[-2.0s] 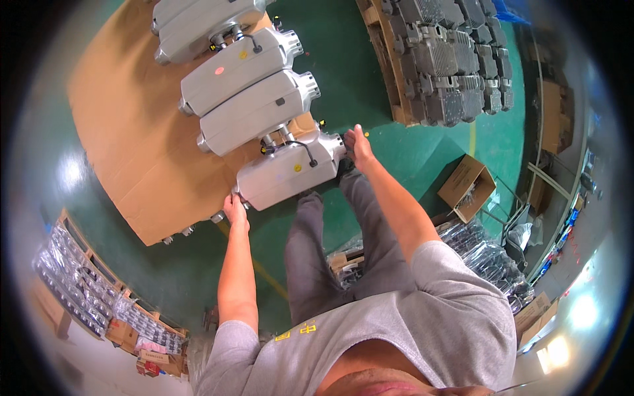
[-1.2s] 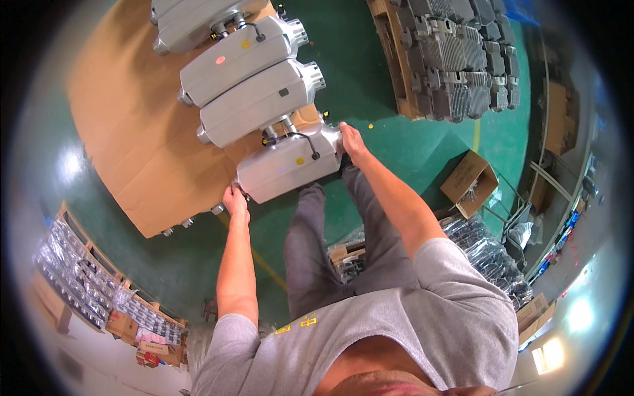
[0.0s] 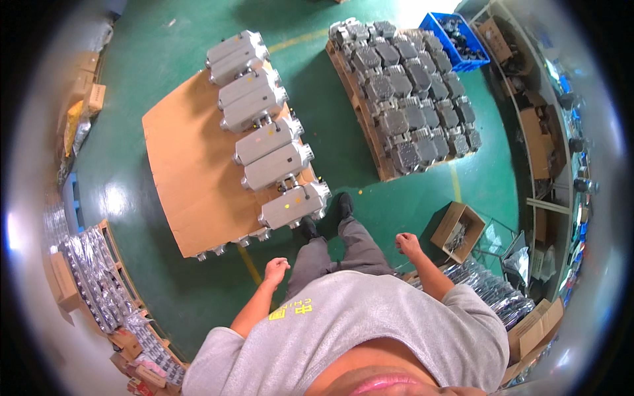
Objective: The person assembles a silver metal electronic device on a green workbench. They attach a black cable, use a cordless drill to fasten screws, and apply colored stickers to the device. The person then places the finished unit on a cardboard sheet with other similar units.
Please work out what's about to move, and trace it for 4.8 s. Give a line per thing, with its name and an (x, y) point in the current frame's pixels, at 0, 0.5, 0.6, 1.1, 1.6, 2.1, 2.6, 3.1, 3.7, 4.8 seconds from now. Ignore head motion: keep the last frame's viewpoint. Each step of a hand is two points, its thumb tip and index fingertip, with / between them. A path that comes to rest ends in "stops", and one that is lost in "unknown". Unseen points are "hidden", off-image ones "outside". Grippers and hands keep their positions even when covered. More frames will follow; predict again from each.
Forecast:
left hand: (286, 262)/(287, 261) (284, 219)/(284, 217) (290, 217)/(289, 215) (389, 186)/(386, 185) (411, 160)/(406, 159) (508, 132)/(505, 132) (513, 142)/(510, 140) (545, 159)/(542, 158) (557, 190)/(555, 189) (571, 224)/(575, 223)
right hand: (398, 235)/(396, 238) (402, 273)/(399, 274) (397, 287)/(395, 288) (433, 270)/(431, 269) (445, 272)/(442, 272) (496, 238)/(494, 237) (503, 233)/(500, 233) (531, 232)/(529, 232) (530, 233)/(528, 231) (538, 256)/(536, 255)

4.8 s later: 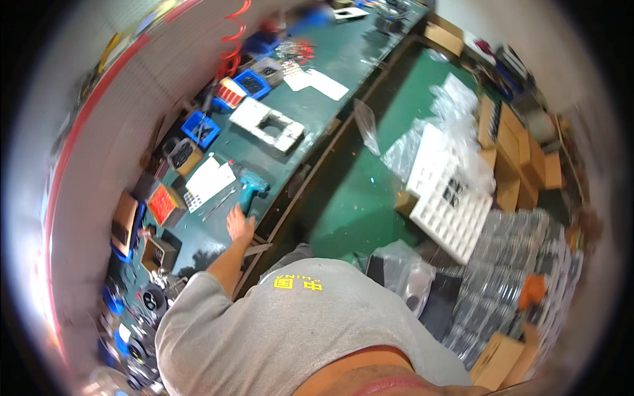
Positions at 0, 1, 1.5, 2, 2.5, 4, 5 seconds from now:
silver metal casing with oval opening: (417, 287) (417, 287) (417, 287) (417, 287) (417, 287) (378, 212) (305, 135)
clear bubble wrap bag: (406, 277) (406, 277) (406, 277) (406, 277) (406, 277) (375, 213) (297, 153)
left hand: (252, 219)/(237, 204) (240, 222)/(230, 209) (262, 183)/(263, 181) (285, 165)/(287, 164) (295, 181)/(296, 181) (367, 174)/(366, 165) (270, 105)/(265, 101)
right hand: (380, 297)/(379, 299) (371, 223)/(372, 226) (385, 195)/(384, 197) (354, 290)/(354, 293) (374, 300)/(380, 301) (389, 233)/(396, 223) (358, 132)/(352, 136)

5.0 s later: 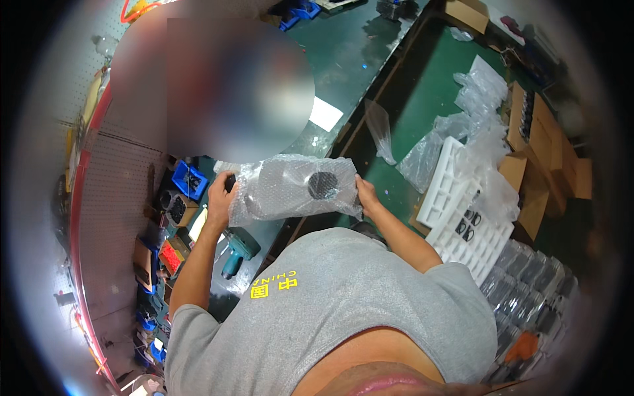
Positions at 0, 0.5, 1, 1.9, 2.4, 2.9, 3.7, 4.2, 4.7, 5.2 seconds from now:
silver metal casing with oval opening: (292, 187) (273, 171) (262, 184) (248, 204) (240, 185) (237, 184) (237, 180) (230, 175) stops
clear bubble wrap bag: (295, 187) (411, 147) (430, 143) stops
white sheet of round gold stickers: (325, 114) (325, 114) (325, 114) (325, 114) (325, 114) (325, 114) (325, 114) (325, 114) (318, 112) (301, 123)
left hand: (238, 184)/(233, 175) (211, 184)/(208, 182) (217, 186)/(209, 182) (194, 197)/(205, 207) (205, 160)/(213, 167) (210, 150)/(215, 162) (239, 230)/(239, 227) (241, 227)/(242, 224) (238, 237)/(238, 234) (262, 130)/(263, 141)
right hand: (355, 176)/(349, 180) (447, 136)/(450, 135) (278, 304)/(274, 281) (313, 182)/(307, 192) (301, 188)/(299, 194) (299, 188)/(292, 201) (304, 183)/(301, 203) (326, 153)/(331, 152) (334, 130)/(342, 112) (310, 125)/(308, 126)

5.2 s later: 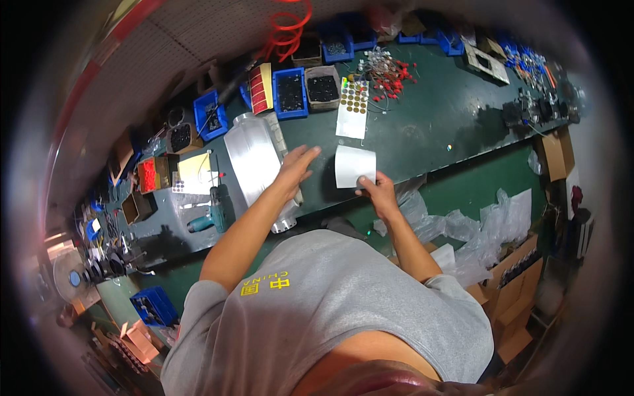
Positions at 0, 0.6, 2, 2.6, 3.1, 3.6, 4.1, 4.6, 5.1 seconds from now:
white sheet of round gold stickers: (356, 166) (313, 157) (244, 206) (239, 224) (221, 220) (219, 232) (228, 236) (230, 237) (221, 236)
left hand: (316, 150)/(309, 149) (309, 149)/(310, 142) (244, 214)/(247, 172) (236, 215)/(243, 179) (217, 214)/(220, 182) (215, 224)/(215, 201) (229, 229)/(231, 207) (230, 230)/(233, 208) (246, 222)/(256, 187)
right hand: (361, 178)/(359, 173) (350, 163)/(352, 148) (259, 165)/(257, 163) (246, 175)/(247, 158) (271, 171)/(279, 155) (278, 182)/(287, 168) (275, 175)/(284, 163) stops

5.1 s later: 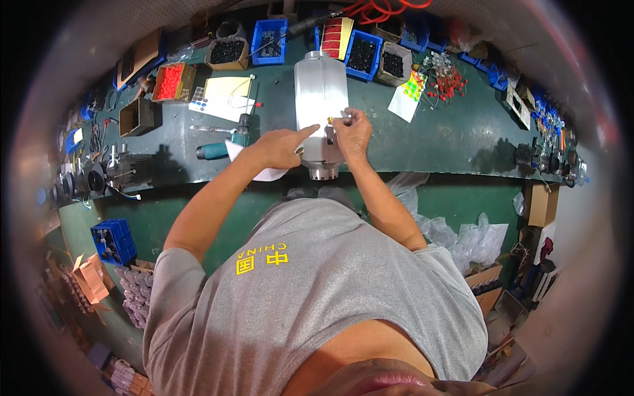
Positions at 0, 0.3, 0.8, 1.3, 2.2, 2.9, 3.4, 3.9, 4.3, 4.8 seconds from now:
white sheet of round gold stickers: (258, 165) (263, 159) (263, 155) (286, 149) (378, 119) stops
white sheet of oval holographic stickers: (217, 106) (217, 106) (217, 106) (217, 106) (217, 106) (227, 108) (228, 106) (203, 100) (216, 87) (282, 108)
left hand: (292, 158)/(316, 125) (298, 153)/(327, 121) (299, 149)/(330, 121) (314, 131)/(336, 101) (255, 95)/(233, 90) (210, 108)/(194, 108) (209, 109)/(197, 110) (189, 104)/(179, 103) (200, 95)/(179, 85) (276, 99)/(244, 70)
right hand: (337, 120)/(347, 112) (336, 119)/(346, 112) (357, 120)/(362, 116) (359, 135)/(358, 129) (394, 114)/(397, 106) (390, 189)/(395, 184) (383, 171)/(388, 165) (385, 128)/(389, 123) (242, 88)/(244, 71) (289, 95)/(294, 80)

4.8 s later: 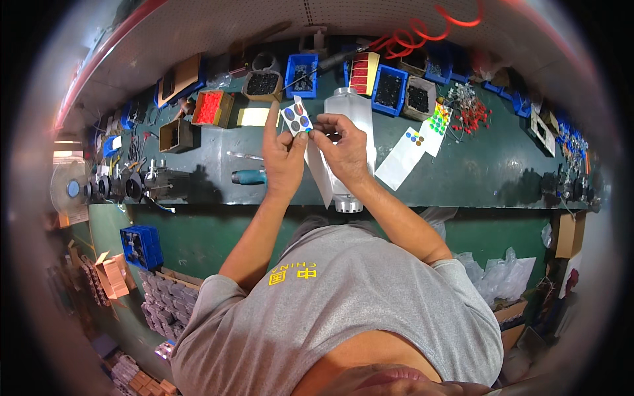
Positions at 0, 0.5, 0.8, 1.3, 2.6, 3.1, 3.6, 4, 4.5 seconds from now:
white sheet of oval holographic stickers: (309, 144) (328, 145) (330, 142) (328, 137) (280, 164) (283, 163) (282, 160) (273, 162) (245, 147)
left hand: (303, 135)/(274, 107) (324, 131)/(304, 104) (326, 129)/(314, 104) (316, 126)/(326, 117) (263, 149)/(268, 136) (265, 151)/(270, 137) (267, 152)/(271, 139) (256, 149)/(258, 139) (232, 138)/(222, 125)
right hand: (314, 132)/(320, 119) (340, 126)/(345, 114) (340, 125)/(347, 111) (342, 117)/(348, 108) (359, 134)/(365, 120) (359, 136)/(364, 123) (358, 138)/(363, 124) (358, 138)/(373, 120) (381, 189)/(390, 184)

